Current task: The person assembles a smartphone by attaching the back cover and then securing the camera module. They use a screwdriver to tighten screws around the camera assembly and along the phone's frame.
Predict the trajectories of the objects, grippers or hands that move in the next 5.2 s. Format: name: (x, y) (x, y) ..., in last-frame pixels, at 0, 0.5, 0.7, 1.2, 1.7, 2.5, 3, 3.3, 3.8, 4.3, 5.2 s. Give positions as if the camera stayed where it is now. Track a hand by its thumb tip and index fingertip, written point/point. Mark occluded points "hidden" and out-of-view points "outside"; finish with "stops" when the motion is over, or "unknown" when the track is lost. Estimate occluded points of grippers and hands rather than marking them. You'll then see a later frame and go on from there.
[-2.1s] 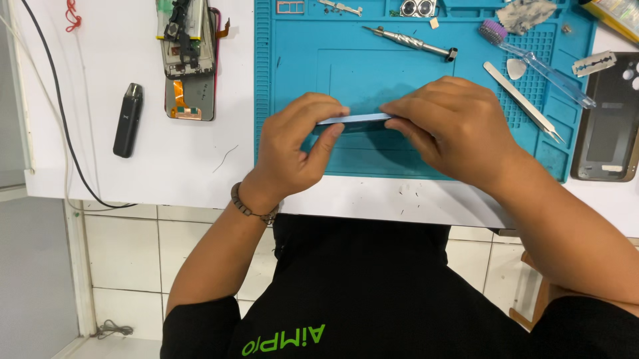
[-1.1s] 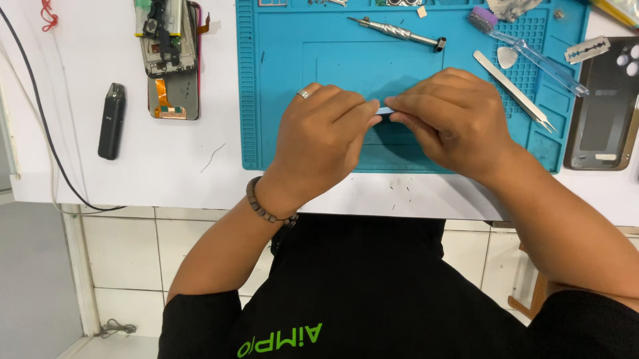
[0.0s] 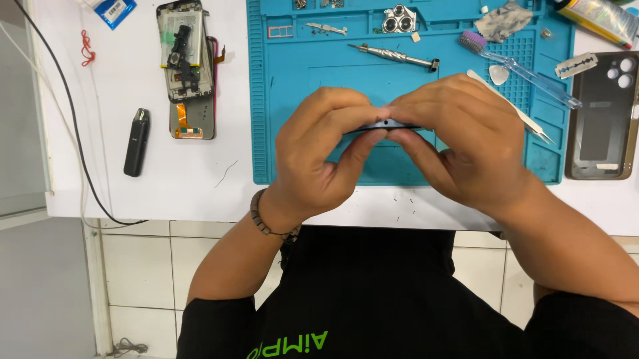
light blue smartphone: (387, 126) (372, 130) (374, 133) (358, 135) (348, 140) (382, 117) (392, 103) (388, 99) (385, 102) (383, 99) (412, 81)
left hand: (376, 130)/(384, 114) (338, 133)/(344, 123) (365, 141)/(366, 121) (302, 147)/(302, 128) (322, 136)/(325, 135) (352, 170)/(304, 58) (373, 151)/(345, 40) (372, 148)/(345, 38) (371, 150)/(345, 42) (366, 141)/(344, 39) (389, 62)/(386, 11)
right hand: (387, 128)/(384, 117) (390, 135)/(387, 120) (386, 139)/(383, 123) (383, 133)/(379, 128) (359, 149)/(361, 127) (393, 134)/(391, 121) (396, 151)/(388, 126) (395, 147)/(383, 123) (393, 150)/(383, 127) (388, 148)/(376, 122) (433, 88)/(399, 53)

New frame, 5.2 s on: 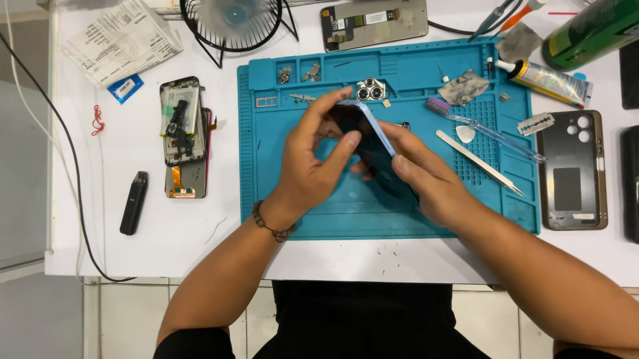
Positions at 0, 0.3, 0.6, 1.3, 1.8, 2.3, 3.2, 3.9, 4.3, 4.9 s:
light blue smartphone: (377, 150) (369, 158) (363, 159) (367, 164) (365, 174) (371, 160) (359, 191) (369, 167) (365, 162) (365, 163)
left hand: (354, 134)/(348, 94) (339, 132)/(337, 104) (331, 131)/(331, 113) (325, 134)/(335, 117) (317, 136)/(330, 119) (331, 144)/(333, 102) (325, 177)/(325, 127) (335, 146)/(333, 108) stops
right hand: (395, 157)/(366, 124) (402, 146)/(343, 164) (397, 147)/(342, 162) (402, 151)/(345, 166) (406, 156)/(341, 171) (406, 147)/(344, 158) (394, 217)/(351, 174) (396, 164)/(348, 161) (394, 158)/(346, 156) (396, 158)/(345, 159)

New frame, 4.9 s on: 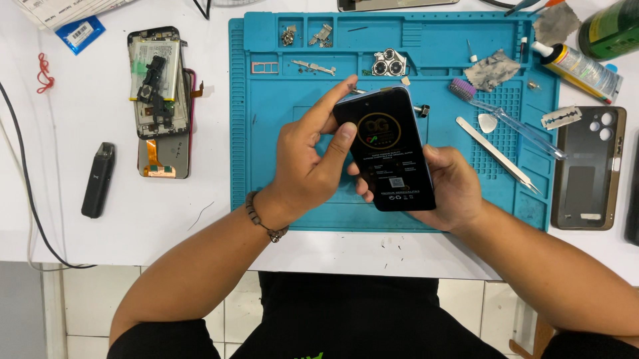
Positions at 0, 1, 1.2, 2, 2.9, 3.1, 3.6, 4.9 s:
light blue smartphone: (386, 150) (387, 150) (386, 150) (386, 149) (386, 149) (385, 146) (375, 140) (411, 98)
left hand: (351, 125)/(352, 80) (350, 127)/(353, 82) (350, 127)/(353, 82) (350, 127)/(353, 82) (352, 125)/(354, 80) (348, 120)/(356, 85) (333, 120)/(342, 92) (385, 155)/(354, 175)
right hand: (424, 147)/(359, 142) (423, 147)/(359, 143) (423, 148)/(359, 143) (423, 147)/(358, 142) (426, 146)/(358, 144) (429, 155)/(357, 144) (406, 166)/(390, 141) (419, 147)/(410, 110)

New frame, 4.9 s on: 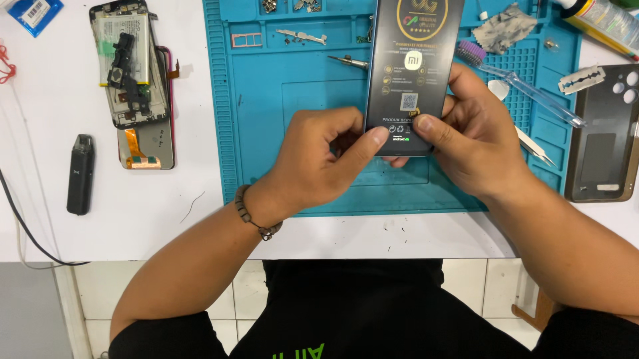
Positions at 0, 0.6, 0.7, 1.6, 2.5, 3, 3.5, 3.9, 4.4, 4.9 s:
light blue smartphone: (411, 65) (384, 107) (382, 110) (346, 147) (371, 115) (359, 140) (366, 150) (365, 153) stops
left hand: (383, 133)/(349, 157) (340, 107)/(317, 26) (336, 104)/(320, 35) (322, 93)/(313, 96) (310, 77)/(310, 68) (334, 184)/(328, 101) (336, 191)/(324, 121) (333, 189)/(327, 121) (335, 188)/(330, 139) (322, 187)/(314, 141)
right hand: (421, 122)/(410, 79) (395, 168)/(382, 119) (392, 169)/(380, 118) (380, 180)/(365, 137) (404, 143)/(407, 118) (399, 152)/(393, 150) (410, 165)/(399, 161) (402, 177)/(395, 158) (410, 182)/(409, 150) (389, 22)/outside

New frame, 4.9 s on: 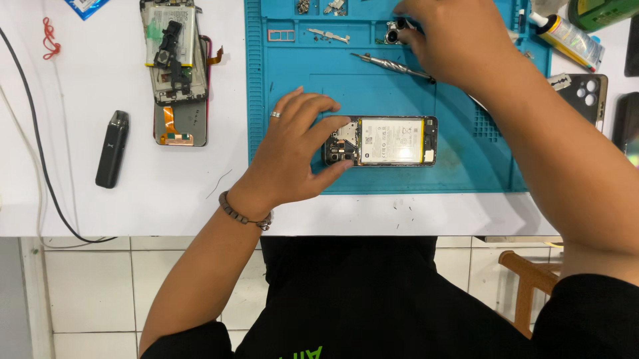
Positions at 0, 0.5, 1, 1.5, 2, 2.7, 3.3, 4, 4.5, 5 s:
silver triple-lens camera cover: (397, 31) (402, 30) (377, 127) (356, 140) (373, 118) (375, 121) (337, 153) (337, 150) (340, 151) (342, 150)
left hand: (353, 161)/(348, 121) (346, 151)/(343, 115) (333, 135)/(337, 113) (357, 152)/(353, 128) (297, 101)/(302, 102) (277, 88)/(281, 89) (317, 154)/(316, 147) (327, 166)/(327, 157) (338, 173)/(335, 157) (343, 174)/(339, 156)
right hand: (406, 30)/(404, 9) (413, 24)/(414, 18) (385, 119)/(383, 110) (366, 143)/(364, 127) (379, 124)/(384, 114) (379, 128)/(388, 115) (344, 162)/(351, 148) (342, 162)/(346, 147) (360, 163)/(358, 148) (360, 169)/(354, 152)

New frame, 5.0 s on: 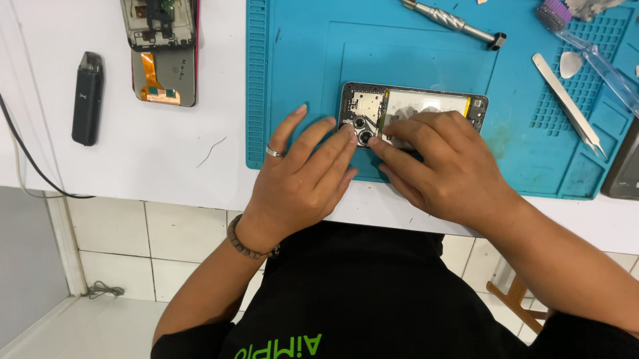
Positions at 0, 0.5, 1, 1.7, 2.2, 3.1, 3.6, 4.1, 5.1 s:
silver precision screwdriver: (451, 21) (451, 21) (446, 23) (575, 12) (625, 60) (397, 170) (392, 165) (397, 161) (391, 158)
left hand: (358, 163)/(356, 139) (357, 167)/(355, 144) (367, 172)/(361, 143) (385, 175)/(373, 139) (382, 178)/(373, 138) (359, 161)/(347, 132) (363, 156)/(346, 124) (351, 147)/(343, 129) (348, 143)/(343, 135)
right hand: (379, 157)/(374, 137) (383, 164)/(381, 139) (468, 35)/(482, 35) outside/(632, 11) outside (388, 152)/(373, 136) (377, 150)/(367, 126) (378, 144)/(380, 128) (373, 142)/(369, 125)

